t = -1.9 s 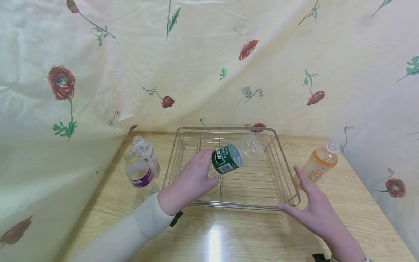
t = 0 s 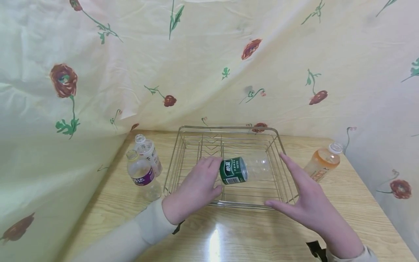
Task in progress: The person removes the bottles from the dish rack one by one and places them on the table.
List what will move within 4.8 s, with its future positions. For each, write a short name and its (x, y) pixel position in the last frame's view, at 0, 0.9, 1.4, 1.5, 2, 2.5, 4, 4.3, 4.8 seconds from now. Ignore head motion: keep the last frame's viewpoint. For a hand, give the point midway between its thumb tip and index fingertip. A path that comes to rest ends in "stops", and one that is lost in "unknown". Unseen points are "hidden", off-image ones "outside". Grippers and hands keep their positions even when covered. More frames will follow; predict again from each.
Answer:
clear plastic bottle with green label: (233, 170) (234, 173) (235, 174) (235, 175) (237, 176) (239, 178) (243, 182) (243, 182) (247, 181)
left hand: (229, 173) (230, 174) (230, 174) (230, 174) (230, 176) (233, 179) (237, 180) (241, 180) (239, 170)
right hand: (280, 181) (273, 177) (268, 177) (266, 177) (262, 177) (257, 180) (255, 184) (256, 184) (258, 183)

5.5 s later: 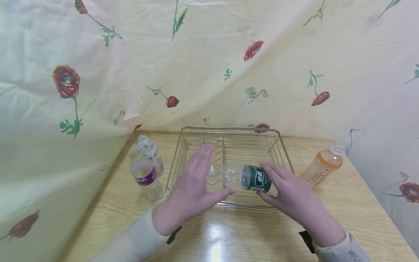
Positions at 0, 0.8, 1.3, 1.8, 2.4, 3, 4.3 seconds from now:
clear plastic bottle with green label: (255, 178) (263, 175) (269, 173) (275, 171) (281, 171) (287, 171) (305, 172)
left hand: (230, 169) (218, 169) (212, 171) (207, 173) (202, 173) (196, 174) (191, 178)
right hand: (266, 179) (274, 178) (280, 174) (288, 174) (293, 174) (299, 175) (312, 176)

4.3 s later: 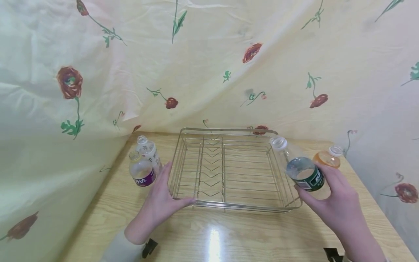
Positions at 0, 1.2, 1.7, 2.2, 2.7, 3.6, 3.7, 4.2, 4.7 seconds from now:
clear plastic bottle with green label: (303, 172) (314, 177) (317, 179) (322, 184) (325, 187) (325, 191) stops
right hand: (311, 176) (321, 183) (324, 185) (326, 188) (327, 192) (322, 195) stops

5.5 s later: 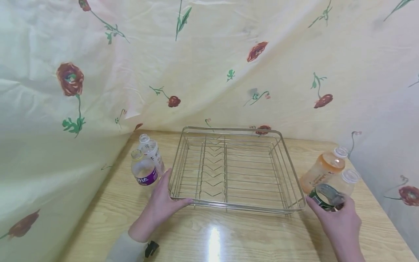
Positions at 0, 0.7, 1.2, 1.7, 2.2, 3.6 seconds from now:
right hand: (330, 196) (342, 192) (349, 189) (356, 188) (358, 187) (356, 184)

